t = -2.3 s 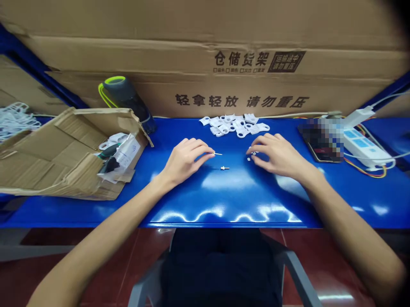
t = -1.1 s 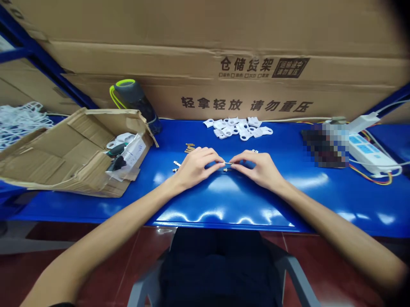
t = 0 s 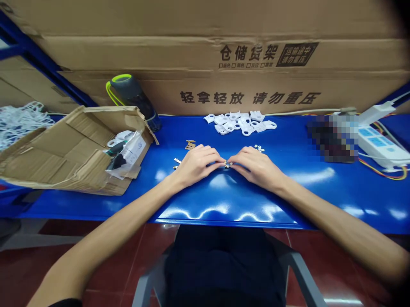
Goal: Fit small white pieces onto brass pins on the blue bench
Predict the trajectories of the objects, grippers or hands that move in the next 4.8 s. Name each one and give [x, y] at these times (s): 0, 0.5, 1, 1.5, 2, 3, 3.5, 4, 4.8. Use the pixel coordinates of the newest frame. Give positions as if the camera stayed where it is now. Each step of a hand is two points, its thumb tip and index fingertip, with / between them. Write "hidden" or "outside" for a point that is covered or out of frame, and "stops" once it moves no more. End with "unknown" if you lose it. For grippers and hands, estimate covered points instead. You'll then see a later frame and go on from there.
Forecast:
brass pin: hidden hidden hidden hidden hidden [190, 149] [214, 155] [225, 160] [224, 154]
left hand: [226, 165]/[224, 164] [226, 165]/[224, 164] [223, 162]/[224, 157] [209, 149]/[211, 149] [204, 146]/[204, 145] [188, 149]/[186, 149] [210, 156]/[210, 156] [223, 163]/[223, 160] [219, 156]/[218, 155]
right hand: [232, 166]/[226, 165] [232, 163]/[228, 163] [233, 160]/[232, 162] [232, 163]/[232, 165] [243, 152]/[239, 152] [257, 145]/[252, 146] [241, 154]/[237, 153] [231, 166]/[229, 168] [259, 150]/[257, 150]

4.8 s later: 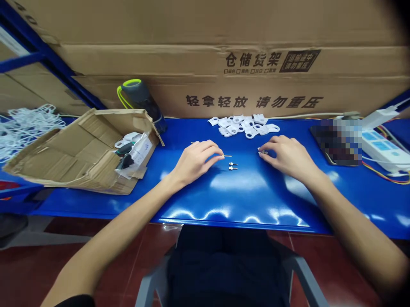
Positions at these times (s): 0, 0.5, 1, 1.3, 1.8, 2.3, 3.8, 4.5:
brass pin: [227, 156] [230, 160] [232, 163] [232, 163] [233, 164] [233, 164] [234, 158] [233, 159]
small white piece: [259, 151] [244, 159] [234, 162] [234, 163] [231, 164] [231, 164] [233, 158] [232, 159]
left hand: [223, 158]/[222, 157] [226, 161]/[226, 161] [230, 164]/[229, 165] [231, 164]/[229, 166] [232, 165]/[229, 167] [232, 164]/[230, 167] [218, 154]/[219, 152] [217, 158]/[220, 157]
right hand: [262, 153]/[260, 152] [246, 159]/[244, 160] [242, 165]/[236, 165] [241, 167]/[235, 166] [243, 168]/[234, 167] [242, 167]/[233, 165] [238, 158]/[238, 160] [236, 160]/[235, 162]

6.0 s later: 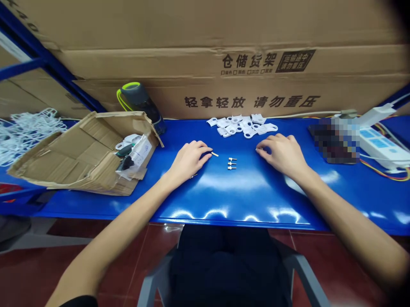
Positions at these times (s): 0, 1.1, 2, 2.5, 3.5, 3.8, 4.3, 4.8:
brass pin: [215, 154] [230, 159] [230, 160] [230, 160] [230, 160] [235, 153] [233, 156] [233, 156]
left hand: [212, 154]/[213, 151] [228, 159]/[228, 162] [229, 158]/[228, 163] [230, 159]/[230, 164] [229, 161]/[229, 163] [226, 159]/[227, 156] [222, 161]/[222, 159] [220, 162]/[222, 149]
right hand: [260, 148]/[258, 150] [239, 161]/[235, 162] [238, 165]/[232, 164] [238, 164]/[233, 166] [234, 164]/[231, 164] [238, 154]/[237, 156] [234, 155]/[233, 158] [238, 165]/[236, 146]

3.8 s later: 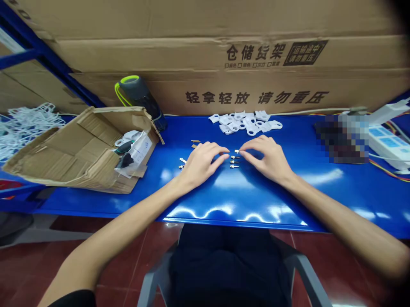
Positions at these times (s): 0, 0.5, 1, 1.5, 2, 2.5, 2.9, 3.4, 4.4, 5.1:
left hand: [229, 157]/[229, 154] [224, 159]/[224, 157] [222, 160]/[224, 147] [224, 161]/[225, 146] [224, 161]/[225, 146] [225, 163]/[225, 146] [225, 164]/[225, 146] [225, 164]/[225, 146] [228, 165]/[224, 144] [202, 147]/[201, 147]
right hand: [241, 153]/[240, 154] [237, 153]/[236, 156] [241, 163]/[239, 143] [239, 170]/[239, 144] [239, 170]/[239, 144] [239, 169]/[239, 144] [239, 170]/[239, 143] [239, 170]/[239, 144] [239, 169]/[240, 145] [246, 159]/[241, 144]

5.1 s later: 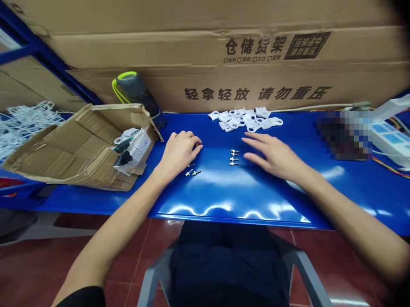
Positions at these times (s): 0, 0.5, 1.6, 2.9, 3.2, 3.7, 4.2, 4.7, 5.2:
brass pin: hidden hidden hidden [236, 165] [232, 161] [235, 154] [239, 147] stops
small white piece: hidden hidden hidden [241, 156] [241, 156] [240, 157] [242, 147] stops
left hand: [201, 145]/[201, 145] [196, 133]/[198, 133] [193, 144]/[191, 146] [236, 166]/[235, 163] [230, 160]/[230, 162] [234, 157]/[235, 159] [237, 148]/[235, 147] [239, 150]/[234, 149] [240, 152]/[235, 150]
right hand: [246, 157]/[240, 141] [209, 187]/[204, 158] [271, 125]/[266, 126] [253, 147]/[250, 148] [246, 156]/[241, 153] [243, 157]/[241, 158] [243, 150]/[241, 149] stops

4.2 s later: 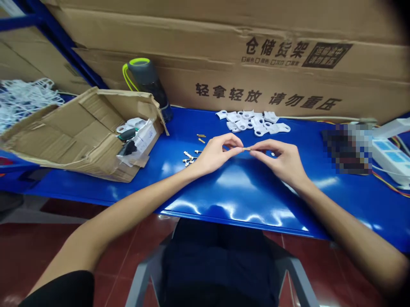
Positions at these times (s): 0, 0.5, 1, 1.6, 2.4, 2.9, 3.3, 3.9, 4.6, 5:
brass pin: [247, 148] [247, 148] [248, 151] [248, 154] [244, 152] [243, 158] [240, 161] [238, 169] stops
small white piece: [250, 149] [251, 148] [251, 151] [248, 154] [244, 152] [241, 157] [239, 161] [237, 169] stops
brass pin: [201, 141] [201, 141] [201, 141] [201, 141] [201, 141] [201, 141] [201, 141] [202, 141] [221, 146] [224, 150]
left hand: [245, 150]/[242, 149] [247, 152]/[242, 150] [248, 154]/[243, 151] [250, 155]/[245, 151] [238, 151]/[240, 152] [240, 157]/[242, 158] [241, 161]/[241, 156] [201, 140]/[199, 138] [218, 147]/[218, 148] [220, 150]/[220, 149]
right hand: [251, 152]/[248, 151] [252, 151]/[250, 149] [251, 153]/[250, 151] [251, 156]/[248, 155] [246, 156]/[246, 153] [243, 160]/[240, 159] [241, 161]/[242, 163] [241, 168]/[238, 167] stops

